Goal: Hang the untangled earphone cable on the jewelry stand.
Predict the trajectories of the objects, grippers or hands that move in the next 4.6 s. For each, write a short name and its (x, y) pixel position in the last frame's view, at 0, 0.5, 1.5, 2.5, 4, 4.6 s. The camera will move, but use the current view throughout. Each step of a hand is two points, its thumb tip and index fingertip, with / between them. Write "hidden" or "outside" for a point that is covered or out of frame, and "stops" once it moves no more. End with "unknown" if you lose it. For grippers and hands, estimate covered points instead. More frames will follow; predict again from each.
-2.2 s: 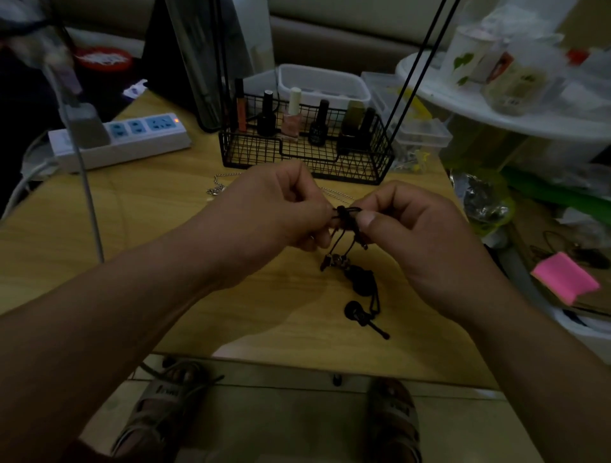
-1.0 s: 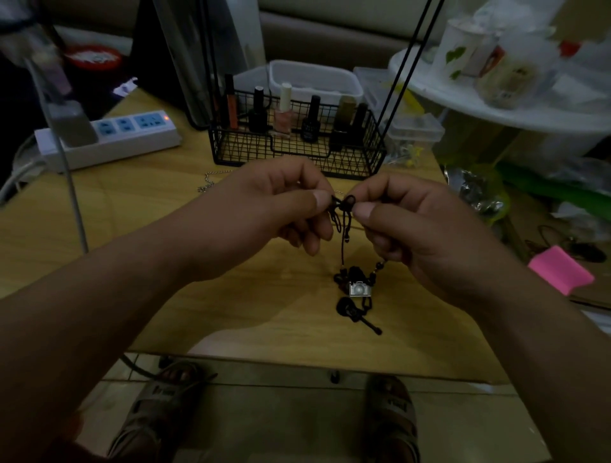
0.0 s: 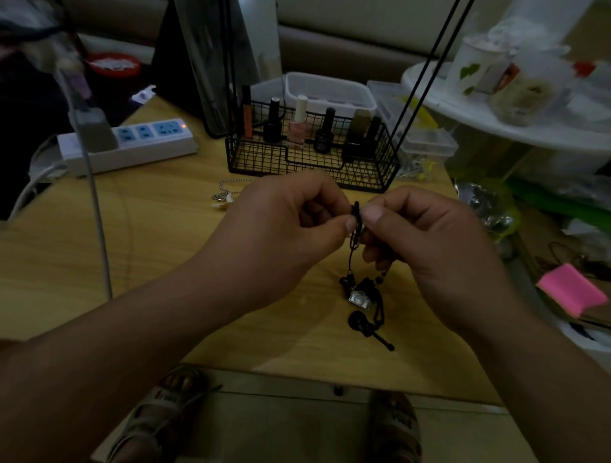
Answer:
dark cord necklace with silver camera pendant: (355, 256) (351, 263) (349, 265) (350, 268) (358, 255) (354, 257)
left hand: (350, 228)/(347, 228) (348, 229)/(346, 233) (339, 239)/(333, 237) (356, 229)/(348, 232) (357, 262)/(348, 244) (337, 221)/(331, 233)
right hand: (369, 212)/(362, 224) (366, 223)/(360, 228) (365, 229)/(359, 240) (370, 209)/(356, 229) (369, 210)/(362, 238) (357, 230)/(350, 234)

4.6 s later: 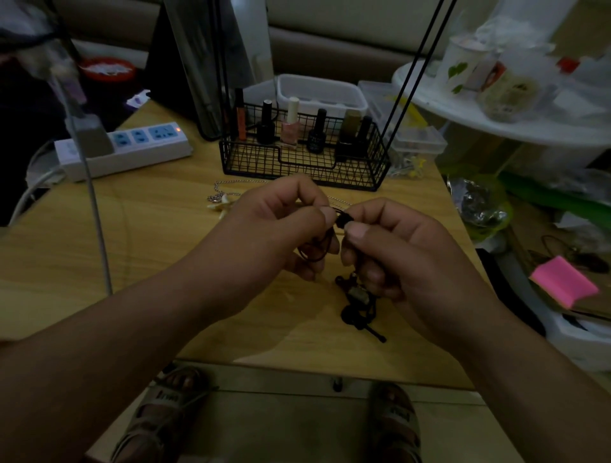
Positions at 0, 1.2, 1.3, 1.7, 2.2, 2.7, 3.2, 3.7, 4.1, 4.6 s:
dark cord necklace with silver camera pendant: (344, 253) (354, 248) (353, 250) (342, 266) (354, 266) (354, 260) (348, 256) (328, 255) (299, 246) (308, 267)
black cord necklace with guitar pendant: (359, 311) (359, 311) (359, 311) (359, 311) (359, 311) (359, 311) (359, 311) (359, 311) (348, 307) (376, 306)
left hand: (327, 219)/(321, 230) (341, 225)/(334, 234) (346, 229)/(342, 231) (338, 229)/(334, 248) (326, 229)/(332, 238) (324, 249)/(328, 245) (337, 212)/(341, 218) (333, 168)/(354, 167) (228, 109)/(250, 128) (252, 222)/(245, 221)
right hand: (346, 227)/(340, 230) (380, 206)/(377, 229) (376, 209)/(372, 233) (354, 220)/(344, 232) (362, 220)/(349, 233) (393, 210)/(396, 223) (407, 129)/(375, 171) (352, 293)/(335, 250) (354, 269)/(347, 274) (374, 241)/(379, 259)

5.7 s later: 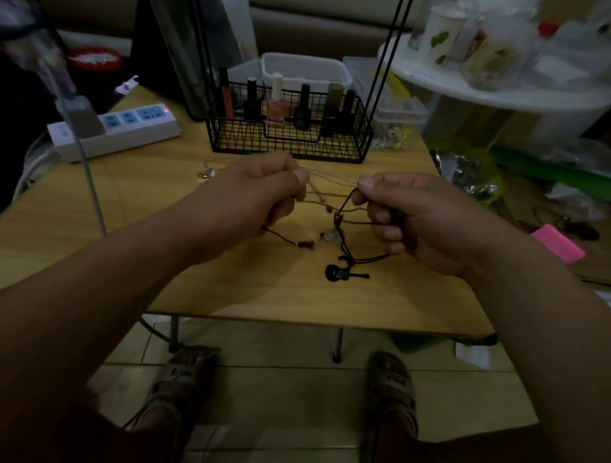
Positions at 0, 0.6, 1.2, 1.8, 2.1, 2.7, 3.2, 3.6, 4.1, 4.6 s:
dark cord necklace with silver camera pendant: (305, 241) (281, 181) (285, 209) (308, 217) (302, 215) (260, 247) (282, 250) (305, 253) (303, 242) (315, 247)
black cord necklace with guitar pendant: (346, 246) (329, 224) (338, 224) (331, 225) (327, 219) (300, 221) (317, 228) (330, 226) (347, 231) (346, 229)
left hand: (300, 175)/(300, 200) (286, 125)/(283, 144) (273, 148)/(273, 165) (313, 217)/(324, 185) (302, 218)/(297, 214) (287, 235)/(268, 233) (291, 226)/(289, 216) (319, 241)/(318, 237) (315, 224)/(322, 215) (333, 235)/(333, 224)
right hand: (359, 185)/(352, 202) (360, 216)/(359, 216) (366, 183)/(358, 227) (350, 179)/(342, 201) (359, 209)/(361, 208) (306, 231)/(304, 213) (321, 243)/(324, 239) (331, 240)/(336, 240) (353, 218)/(344, 209) (352, 219)/(342, 208)

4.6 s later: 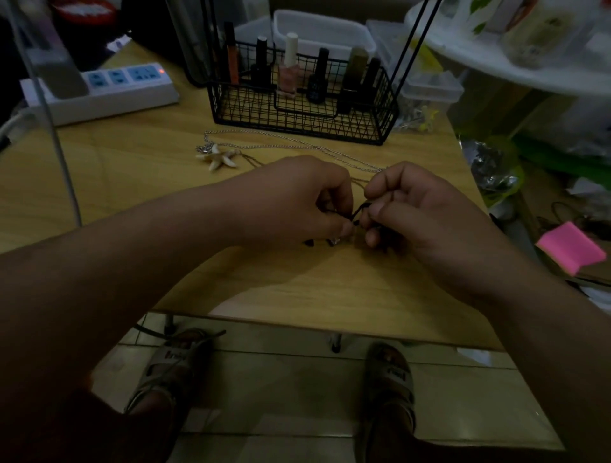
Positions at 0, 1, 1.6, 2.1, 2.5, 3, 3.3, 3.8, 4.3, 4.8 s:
dark cord necklace with silver camera pendant: (329, 241) (324, 235) (307, 217) (295, 218) (280, 210) (311, 164) (321, 156) (313, 168) (320, 176) (324, 192)
black cord necklace with guitar pendant: (368, 221) (377, 228) (380, 205) (355, 227) (348, 218) (330, 221) (329, 222) (333, 216) (360, 217) (358, 216)
left hand: (351, 227)/(351, 215) (347, 183)/(347, 192) (350, 199)/(350, 195) (342, 195)/(346, 204) (339, 186)/(342, 191) (344, 182)/(348, 183) (352, 176)/(355, 175) (337, 185)/(341, 182) (337, 184)/(350, 180) (349, 208)/(353, 192)
right hand: (375, 210)/(364, 197) (362, 196)/(358, 205) (373, 180)/(369, 186) (385, 196)/(388, 191) (402, 189)/(396, 170) (355, 202)/(359, 194) (340, 201)/(358, 185) (352, 190)/(363, 173) (368, 175)/(384, 156) (372, 172)/(389, 155)

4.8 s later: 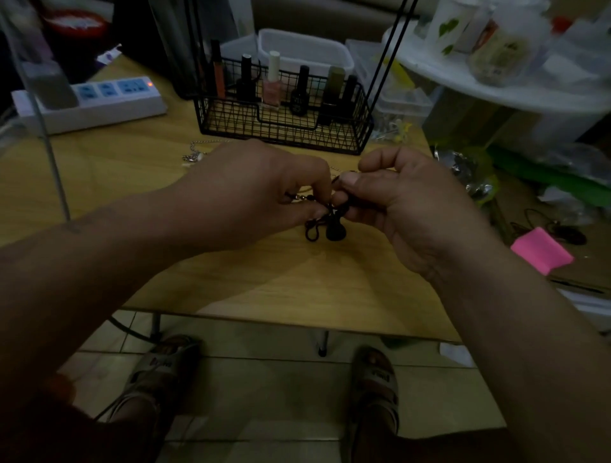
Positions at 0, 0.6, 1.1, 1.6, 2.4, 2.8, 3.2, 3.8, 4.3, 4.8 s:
dark cord necklace with silver camera pendant: (300, 198) (298, 223) (299, 207) (306, 190) (300, 215) (309, 208) (178, 221) (321, 210) (313, 233) (294, 219)
black cord necklace with guitar pendant: (332, 220) (336, 220) (331, 206) (324, 202) (343, 201) (357, 206) (353, 195) (357, 213) (354, 212) (327, 218)
left hand: (322, 212)/(327, 198) (316, 240)/(315, 231) (333, 228)/(306, 220) (315, 187)/(303, 189) (345, 220)/(316, 207) (334, 211)/(319, 208) (331, 209)/(317, 222) (338, 216)/(323, 222) (343, 202)/(342, 219) (325, 167)/(323, 191)
right hand: (344, 179)/(359, 164) (347, 183)/(359, 176) (359, 180)/(363, 171) (354, 185)/(353, 177) (368, 173)/(356, 161) (365, 169)/(348, 158) (370, 159)/(354, 147) (382, 165)/(373, 150) (371, 171)/(373, 147) (334, 177)/(333, 191)

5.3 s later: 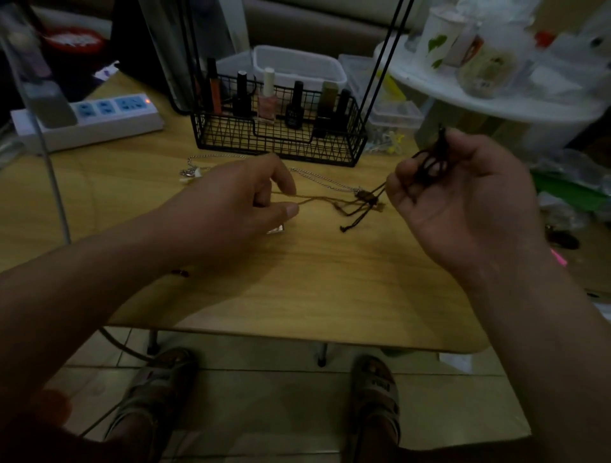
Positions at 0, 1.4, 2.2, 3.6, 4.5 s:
dark cord necklace with silver camera pendant: (276, 229) (266, 231) (307, 206) (323, 211) (309, 217)
black cord necklace with guitar pendant: (420, 172) (318, 253) stops
left hand: (295, 209)/(293, 198) (283, 181)/(313, 141) (269, 190)/(291, 175) (302, 184)/(296, 203) (301, 193)/(302, 203)
right hand: (441, 139)/(435, 149) (303, 193)/(288, 196) (355, 214)/(346, 224) (319, 181)/(314, 189) (317, 199)/(314, 200)

